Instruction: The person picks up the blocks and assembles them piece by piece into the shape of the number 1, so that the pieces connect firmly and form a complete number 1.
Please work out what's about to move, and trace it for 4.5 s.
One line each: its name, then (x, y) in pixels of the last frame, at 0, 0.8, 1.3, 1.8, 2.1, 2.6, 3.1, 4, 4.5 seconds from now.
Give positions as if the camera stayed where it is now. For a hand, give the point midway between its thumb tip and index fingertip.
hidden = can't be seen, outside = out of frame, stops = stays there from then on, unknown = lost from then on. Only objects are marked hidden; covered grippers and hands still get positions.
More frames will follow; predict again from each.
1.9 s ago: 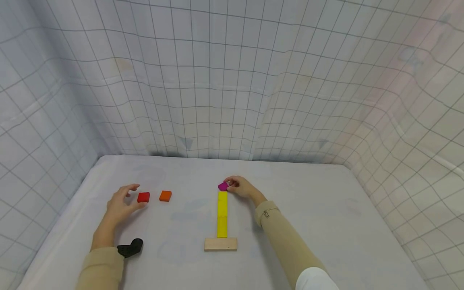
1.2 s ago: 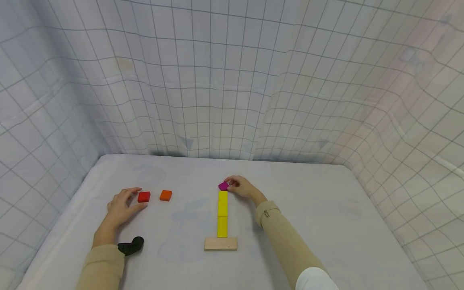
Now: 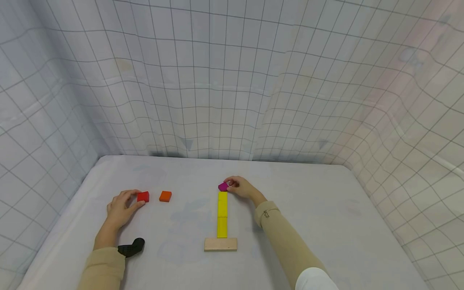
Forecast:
red square block: (143, 197) (144, 192) (160, 188) (179, 186) (190, 186) (201, 186) (209, 187) (213, 189) (213, 189)
left hand: (136, 197) (137, 192) (153, 189) (172, 188) (183, 188) (195, 188) (202, 188) stops

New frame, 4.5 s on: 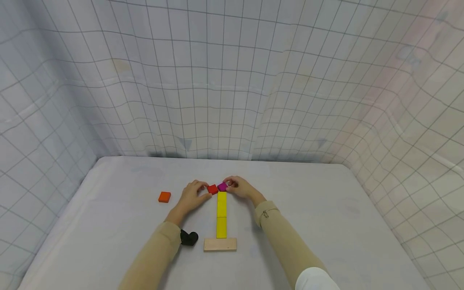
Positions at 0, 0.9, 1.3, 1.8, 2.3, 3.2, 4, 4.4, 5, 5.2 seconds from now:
left hand: (203, 191) (205, 190) (205, 191) (202, 188) (190, 187) (158, 188) (157, 196) stops

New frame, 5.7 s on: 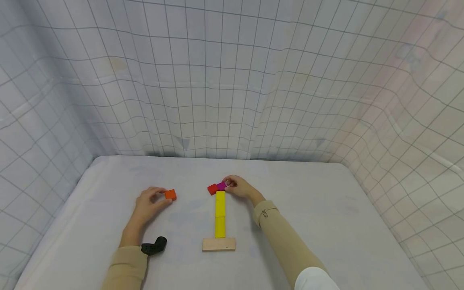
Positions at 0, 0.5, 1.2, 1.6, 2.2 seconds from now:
orange square block: (170, 195) (182, 192) (199, 192) (204, 194) (206, 195)
left hand: (162, 195) (174, 194) (192, 194) (196, 195) (197, 196)

